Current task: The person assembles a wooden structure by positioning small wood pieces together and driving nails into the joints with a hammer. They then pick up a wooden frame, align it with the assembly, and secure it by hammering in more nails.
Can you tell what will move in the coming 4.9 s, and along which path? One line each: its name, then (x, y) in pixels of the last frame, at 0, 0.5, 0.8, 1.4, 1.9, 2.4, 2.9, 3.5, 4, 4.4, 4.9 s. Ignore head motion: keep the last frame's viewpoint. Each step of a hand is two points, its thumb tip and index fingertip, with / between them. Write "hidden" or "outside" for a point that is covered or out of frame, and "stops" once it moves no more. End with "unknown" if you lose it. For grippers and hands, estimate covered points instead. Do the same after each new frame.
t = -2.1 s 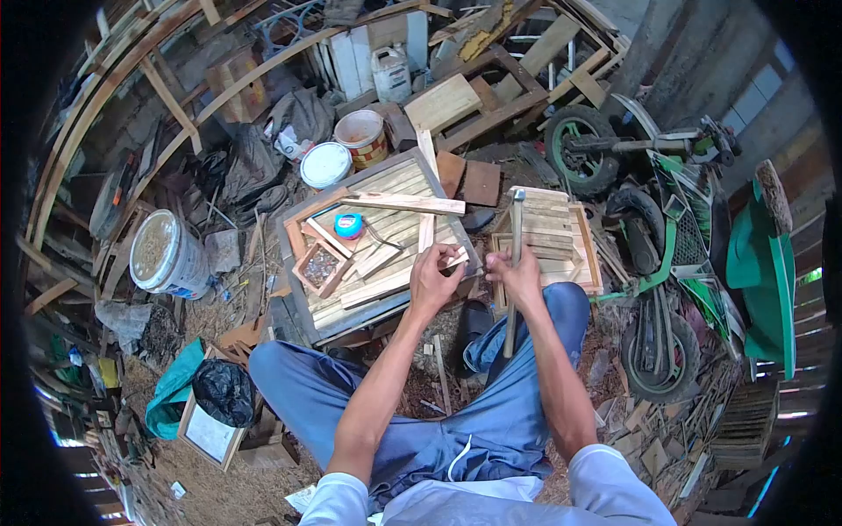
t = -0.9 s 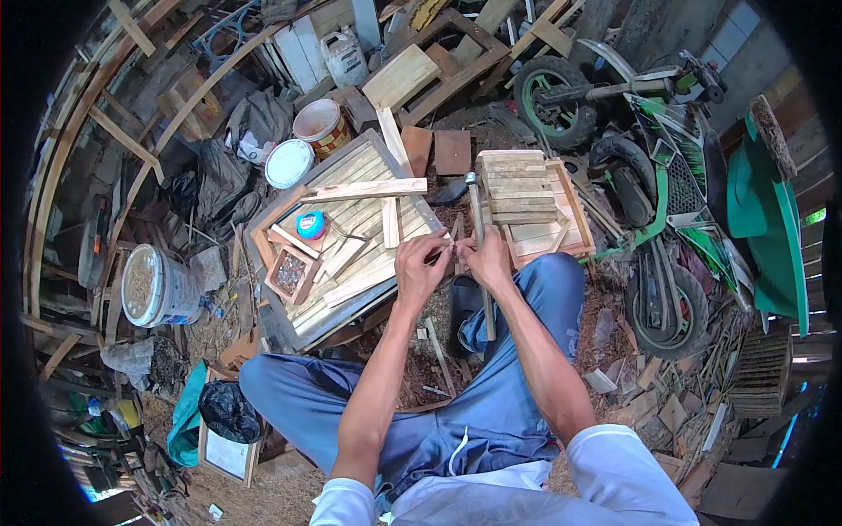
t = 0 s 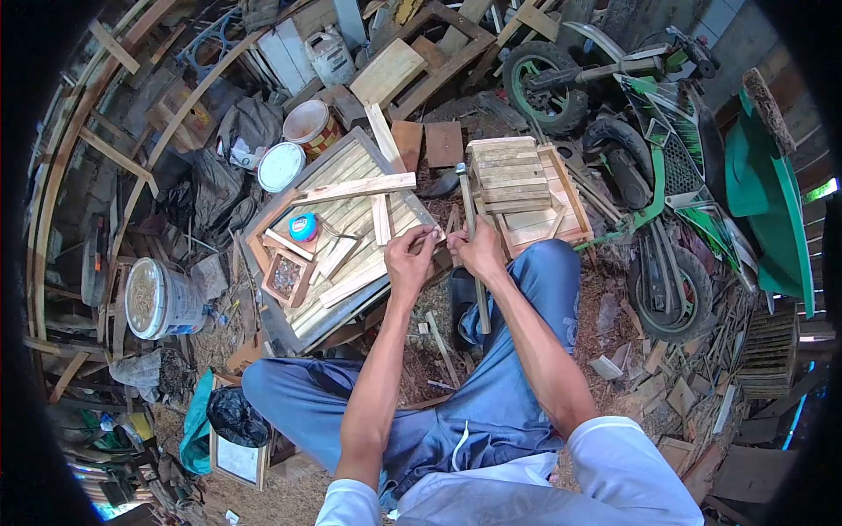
wooden-handled hammer: (472, 237) (471, 238) (471, 239) (471, 240) (471, 241) (472, 240) (476, 244) (472, 252) (466, 240) (467, 242) (468, 278)
right hand: (453, 237)/(462, 231) (448, 242)/(458, 232) (450, 242)/(456, 231) (457, 243)/(459, 230) (456, 242)/(459, 229) (451, 239)/(457, 230) (457, 226)/(467, 227) (457, 242)/(463, 232) (453, 230)/(460, 221) (450, 233)/(457, 224) (461, 276)/(465, 257)

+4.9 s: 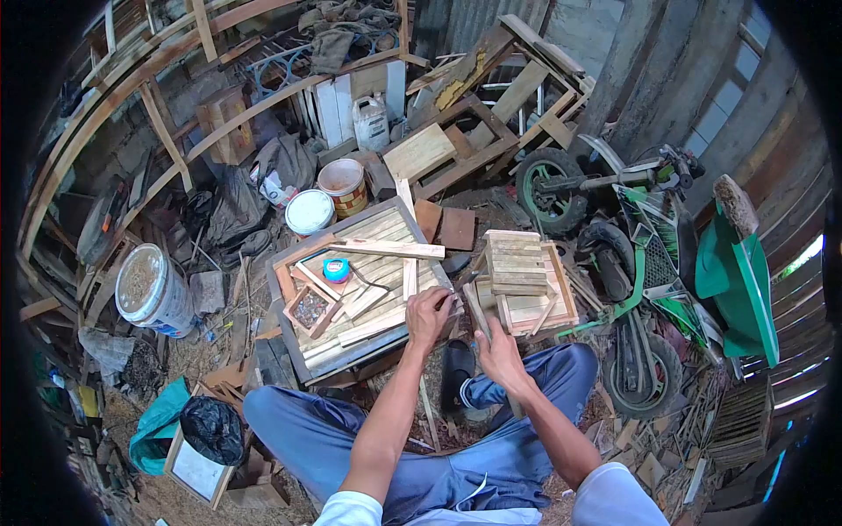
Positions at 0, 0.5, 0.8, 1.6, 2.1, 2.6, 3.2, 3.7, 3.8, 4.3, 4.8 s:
wooden-handled hammer: (485, 334) (484, 327) (485, 325) (484, 331) (482, 332) (491, 320) (492, 319) (487, 329) (496, 331) (498, 353) (486, 334)
right hand: (480, 331)/(484, 317) (480, 330)/(487, 318) (481, 331)/(486, 318) (480, 336)/(488, 325) (479, 336)/(485, 326) (484, 328)/(492, 318) (485, 326)/(492, 316) (485, 333)/(490, 322) (490, 336)/(497, 328) (492, 353)/(498, 343) (482, 338)/(490, 336)

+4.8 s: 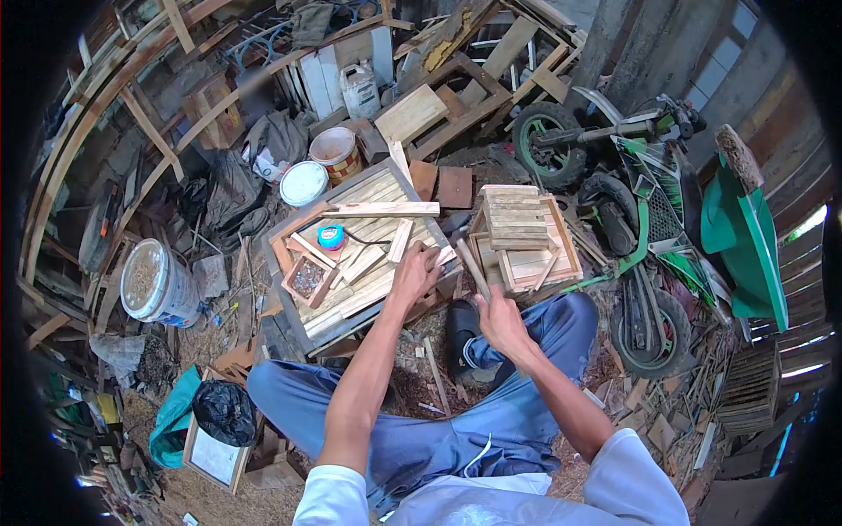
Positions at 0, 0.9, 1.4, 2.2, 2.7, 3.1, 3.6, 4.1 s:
wooden-handled hammer: (484, 291) (484, 279) (490, 270) (487, 280) (480, 292) stops

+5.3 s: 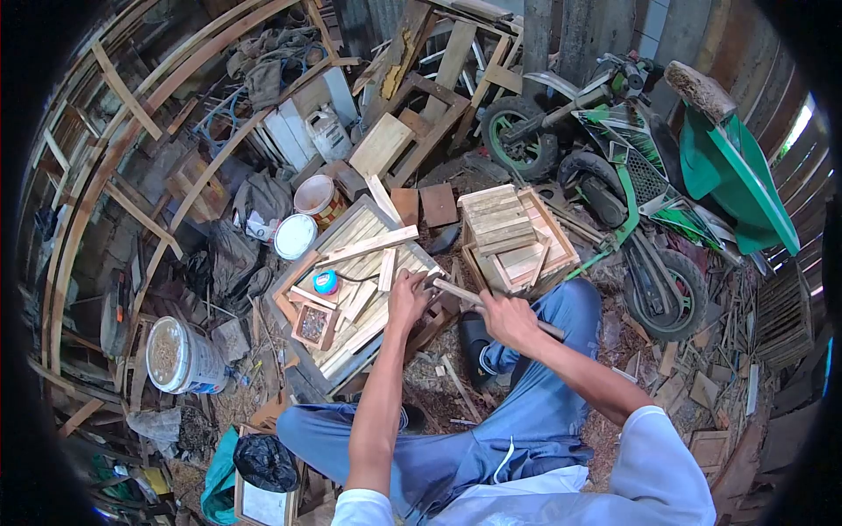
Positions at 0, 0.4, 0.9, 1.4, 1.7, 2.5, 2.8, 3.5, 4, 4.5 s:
wooden-handled hammer: (483, 302) (472, 311) (480, 303) (484, 301) (480, 301) (471, 292) (469, 294) (478, 299) (473, 283) (472, 275)
right hand: (482, 309)/(487, 299) (478, 319)/(478, 307) (483, 310)/(482, 298) (484, 307)/(485, 298) (477, 309)/(487, 303) (469, 309)/(478, 302) (470, 309)/(481, 303) (476, 307)/(485, 300) (472, 301)/(482, 295) (467, 293)/(477, 287)

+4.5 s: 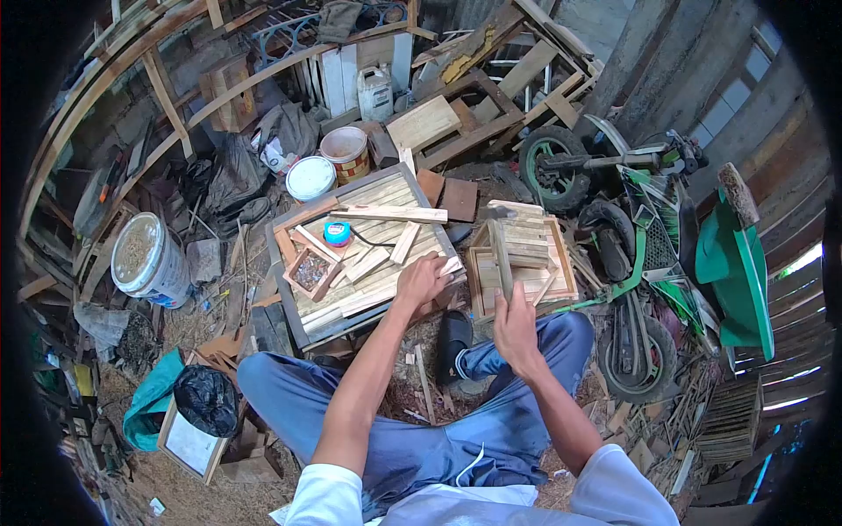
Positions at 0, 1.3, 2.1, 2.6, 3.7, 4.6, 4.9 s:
wooden-handled hammer: (507, 276) (485, 305) (493, 308) (510, 304) (491, 305) stops
left hand: (449, 279)/(445, 263) (450, 278)/(446, 263) (449, 284)/(445, 268) (451, 257)/(450, 244) (448, 274)/(442, 258) stops
right hand: (498, 291)/(506, 289) (481, 314)/(492, 311) (492, 316)/(500, 318) (503, 310)/(506, 314) (488, 304)/(497, 305) stops

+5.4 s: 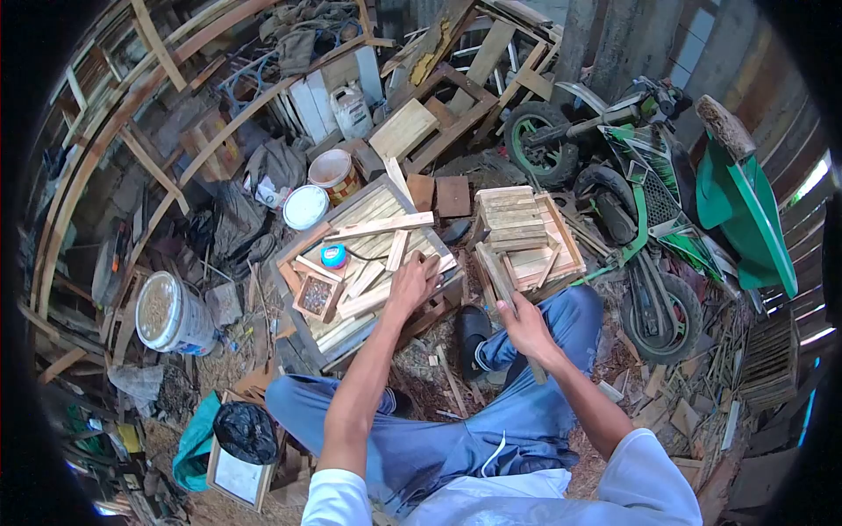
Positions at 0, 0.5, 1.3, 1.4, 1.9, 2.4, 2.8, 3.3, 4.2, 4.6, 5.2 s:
wooden-handled hammer: (508, 304) (489, 302) (481, 287) (487, 275) (484, 296) (484, 290) (484, 281) (492, 270) (485, 280) (492, 284) (490, 257)
right hand: (501, 303)/(507, 303) (484, 302)/(491, 304) (479, 301)/(489, 298) (480, 295)/(491, 292) (484, 304)/(492, 297) (485, 304)/(493, 298) (481, 296)/(491, 292) (486, 291)/(494, 288) (485, 295)/(493, 292) (491, 292)/(499, 295) (465, 268)/(478, 261)

